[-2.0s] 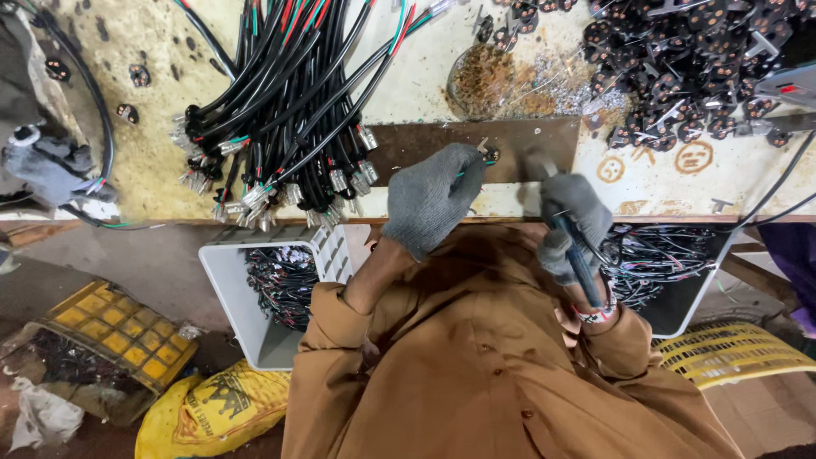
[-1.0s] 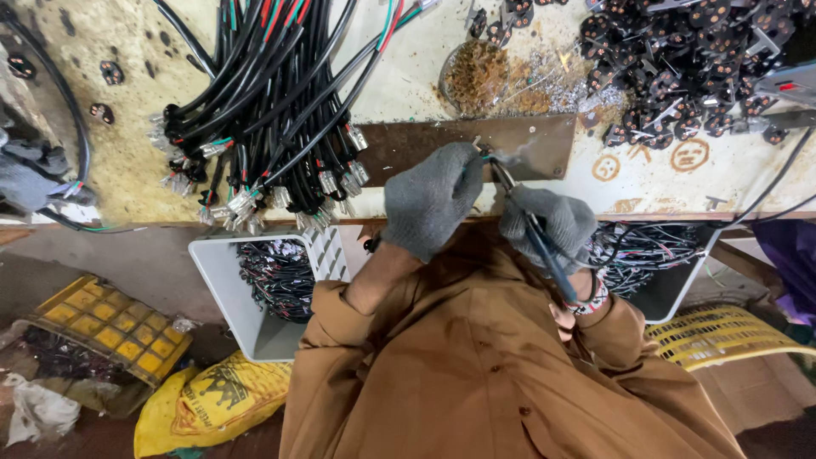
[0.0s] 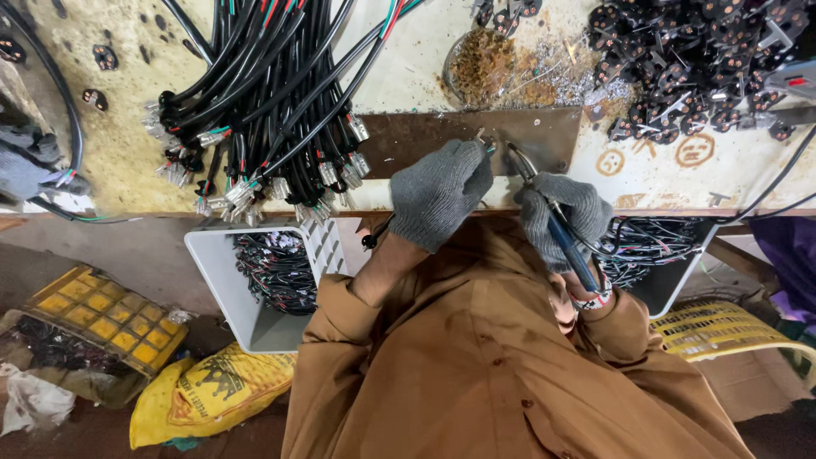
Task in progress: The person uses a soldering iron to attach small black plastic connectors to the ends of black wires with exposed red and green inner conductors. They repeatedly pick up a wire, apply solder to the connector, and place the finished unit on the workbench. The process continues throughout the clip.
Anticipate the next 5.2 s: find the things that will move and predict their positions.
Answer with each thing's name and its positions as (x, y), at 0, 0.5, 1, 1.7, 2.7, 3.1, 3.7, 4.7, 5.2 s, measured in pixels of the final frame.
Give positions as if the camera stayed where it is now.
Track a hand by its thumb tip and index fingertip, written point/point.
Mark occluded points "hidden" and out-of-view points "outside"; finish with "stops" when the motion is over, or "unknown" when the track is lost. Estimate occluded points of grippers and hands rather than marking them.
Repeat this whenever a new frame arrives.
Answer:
blue-handled soldering iron: (557, 223) (541, 218) (590, 200) (618, 184) (575, 214) (524, 195) (541, 224) (551, 204) (560, 208)
black cable with red and green leads: (428, 198) (426, 191) (429, 192) (413, 190) (423, 199) (430, 201) (440, 196) (436, 197) (458, 199)
small round black connector: (487, 145) (485, 139) (486, 139) (465, 138) (487, 156) (492, 161) (487, 154) (473, 152) (497, 154)
left hand: (488, 160)/(481, 155) (489, 162)/(480, 150) (484, 154)/(479, 152) (465, 154)/(459, 149) (484, 168)/(475, 170) (496, 174)/(482, 165) (464, 193)/(459, 165) (467, 191)/(466, 181) (486, 183)/(484, 173)
right hand: (524, 192)/(539, 184) (534, 173)/(532, 197) (550, 175)/(545, 159) (589, 98)/(626, 106) (552, 182)/(559, 169) (506, 158)/(531, 152) (487, 191)/(528, 188) (498, 184)/(531, 166) (507, 179)/(560, 173)

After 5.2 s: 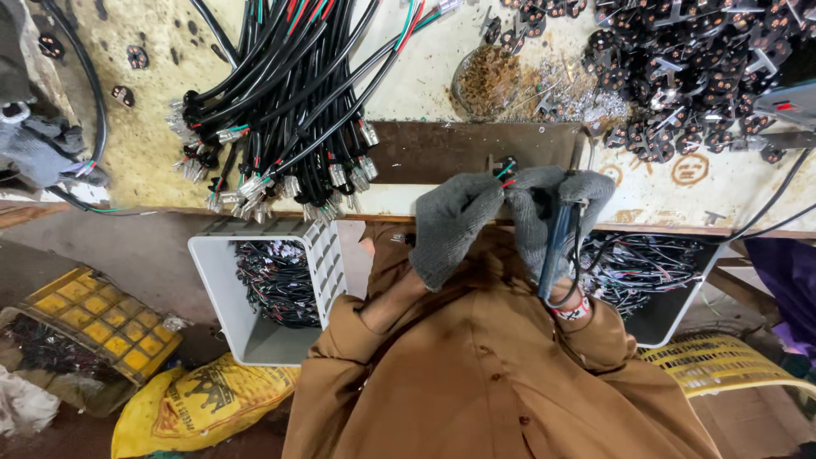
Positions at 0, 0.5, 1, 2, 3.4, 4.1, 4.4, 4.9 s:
blue-handled soldering iron: (562, 219) (590, 223) (527, 219) (537, 211) (529, 246) (535, 237) (528, 236) (537, 233)
black cable with red and green leads: (465, 207) (398, 122) (440, 219) (440, 202) (435, 205) (435, 197) stops
small round black connector: (505, 167) (392, 43) (474, 176) (494, 169) (492, 169) stops
left hand: (493, 194)/(491, 185) (437, 100)/(432, 91) (472, 213)/(468, 201) (483, 177)/(481, 163) (485, 178)/(480, 174) (480, 170)/(477, 167) stops
right hand: (513, 190)/(563, 186) (579, 187)/(586, 183) (482, 191)/(523, 185) (489, 187)/(522, 175) (508, 230)/(523, 218) (520, 219)/(528, 213) (521, 223)/(525, 221) (551, 191)/(530, 222)

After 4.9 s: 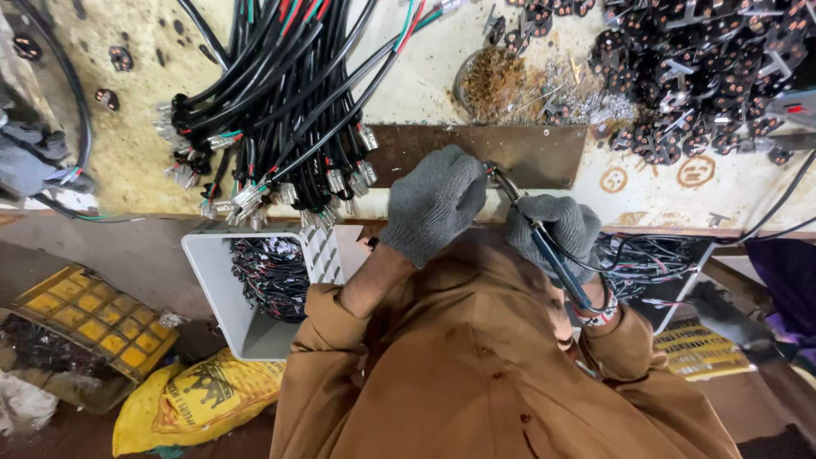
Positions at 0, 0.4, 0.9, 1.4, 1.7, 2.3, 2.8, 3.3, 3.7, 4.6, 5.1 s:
blue-handled soldering iron: (539, 237) (537, 233) (609, 217) (594, 238) (608, 248) (535, 214) (582, 221) (564, 210) (563, 218) (571, 246) (558, 224)
black cable with red and green leads: (431, 205) (430, 202) (405, 215) (407, 215) (429, 215) (436, 212) (488, 222) hidden hidden hidden hidden
black cable with red and green leads: (344, 124) (344, 124) (344, 124) (344, 124) (344, 124) (344, 124) (344, 124) (337, 116) (285, 92) (438, 227) (443, 225)
small round black connector: (491, 168) (487, 165) (459, 174) (463, 173) (495, 176) hidden hidden hidden hidden hidden hidden
left hand: (482, 177)/(475, 174) (481, 175)/(474, 173) (446, 185)/(444, 186) (451, 184)/(450, 182) (485, 185)/(480, 182) (493, 189)/(480, 182) (432, 224)/(428, 211) (330, 135)/(310, 113) (269, 125)/(260, 102) (468, 211)/(463, 200) (471, 218)/(465, 207)
right hand: (553, 193)/(531, 225) (518, 212)/(529, 198) (561, 189)/(589, 183) (536, 204)/(575, 194) (548, 206)/(590, 201) (504, 183)/(535, 177) (548, 209)/(581, 175) (535, 172)/(557, 168) (539, 174)/(551, 171) (538, 201)/(555, 198) (496, 206)/(537, 190)

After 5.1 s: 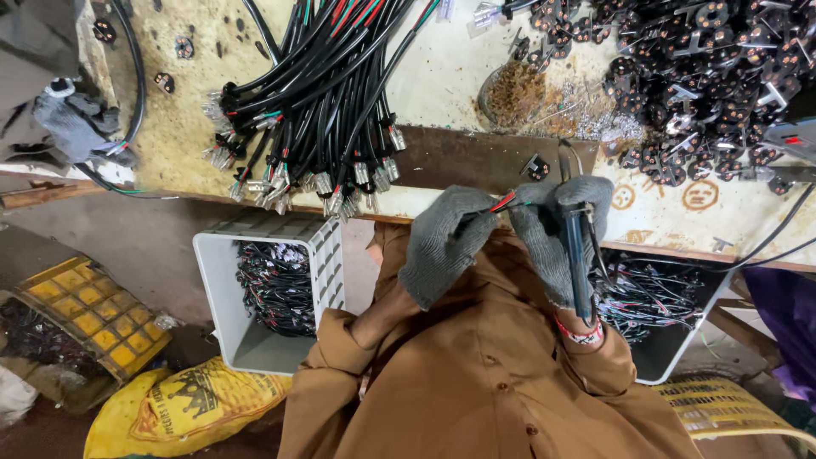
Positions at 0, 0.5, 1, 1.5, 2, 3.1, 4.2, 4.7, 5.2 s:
blue-handled soldering iron: (573, 232) (584, 241) (579, 242) (574, 249) (592, 243) (576, 257) (556, 250) stops
black cable with red and green leads: (462, 226) (468, 229) (466, 236) (455, 228) (467, 229) (454, 209) stops
small round black connector: (537, 168) (537, 168) (537, 168) (537, 168) (537, 168) (515, 173) stops
left hand: (491, 219)/(485, 207) (494, 224)/(491, 212) (498, 224)/(492, 212) (486, 220)/(487, 209) (504, 228)/(504, 219) (507, 189)/(507, 177) (513, 182)/(507, 178) (514, 189)/(508, 184) (513, 184)/(501, 185)
right hand: (514, 212)/(554, 198) (515, 221)/(567, 203) (512, 221)/(518, 205) (512, 233)/(556, 210) (524, 222)/(573, 204) (555, 227)/(564, 214) (528, 231)/(542, 215) (530, 232)/(544, 215) (535, 227)/(547, 216)

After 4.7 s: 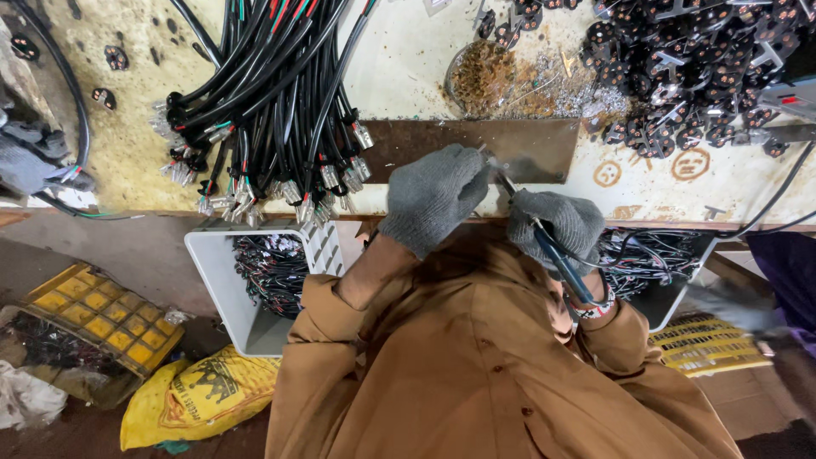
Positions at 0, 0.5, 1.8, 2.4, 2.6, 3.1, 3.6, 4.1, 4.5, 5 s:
blue-handled soldering iron: (541, 233) (541, 235) (537, 232) (617, 229) (568, 220) (585, 217) (549, 217) (530, 230) (571, 223) (544, 221)
black cable with red and green leads: (431, 201) (431, 200) (429, 199) (425, 193) (409, 203) (402, 211) (400, 215) (400, 214) (418, 213) (416, 216)
small round black connector: (490, 161) (489, 159) (488, 158) (484, 154) (458, 164) (460, 168) (455, 172) (457, 172) (479, 177) (474, 177)
small round black connector: hidden hidden hidden hidden hidden (541, 162) (509, 174) (512, 167) (505, 157) (505, 157)
left hand: (488, 176)/(481, 172) (486, 171)/(474, 174) (486, 174)/(479, 168) (477, 170)/(471, 168) (450, 177)/(445, 178) (457, 177)/(447, 180) (453, 182)/(445, 183) (453, 179)/(445, 184) (474, 192)/(464, 186) (470, 189)/(460, 184)
right hand: (509, 219)/(522, 201) (515, 212)/(527, 200) (513, 209)/(524, 199) (584, 201)/(590, 178) (561, 190)/(588, 180) (572, 147)/(605, 137) (533, 186)/(530, 173) (521, 205)/(517, 178) (555, 182)/(565, 179) (505, 180)/(535, 184)

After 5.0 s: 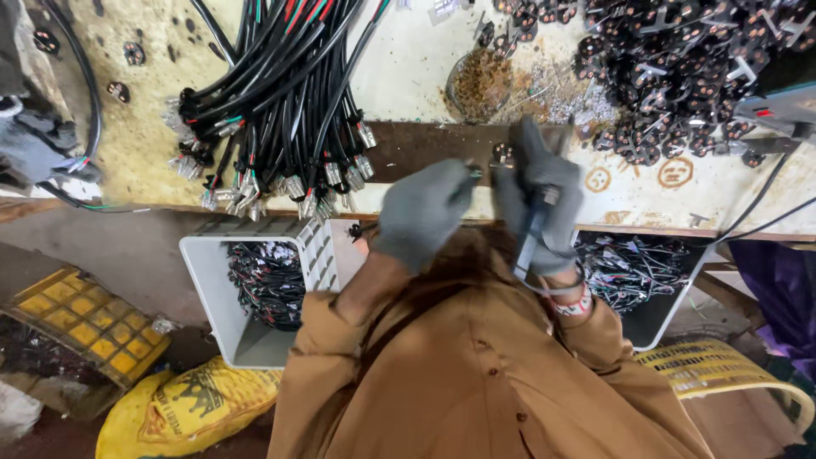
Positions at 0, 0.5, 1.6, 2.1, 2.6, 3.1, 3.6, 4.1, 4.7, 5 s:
blue-handled soldering iron: (541, 212) (543, 220) (557, 221) (557, 213) (531, 220) (536, 205) (534, 208) (564, 238) (540, 229) (530, 228)
black cable with red and green leads: (418, 208) (444, 199) (436, 203) (389, 161) (423, 198) (429, 198) (435, 196) stops
small round black connector: (474, 171) (481, 156) (472, 170) (400, 102) (462, 164) (489, 165) (490, 164) (489, 162) (490, 161) (489, 155)
small round black connector: (502, 153) (502, 153) (502, 153) (540, 121) stops
left hand: (470, 182)/(461, 178) (460, 196)/(467, 170) (470, 189)/(468, 181) (439, 125)/(433, 124) (463, 177)/(458, 172) (482, 176)/(477, 167) (482, 171)/(479, 162) (484, 169)/(477, 163) (486, 169)/(478, 160) (484, 180)/(482, 160)
right hand: (504, 174)/(532, 175) (489, 194)/(531, 185) (509, 186)/(543, 172) (503, 185)/(539, 175) (489, 184)/(527, 182) (499, 177)/(521, 170) (483, 186)/(520, 173) (526, 205)/(533, 187) (513, 207)/(527, 198) (501, 220)/(515, 201)

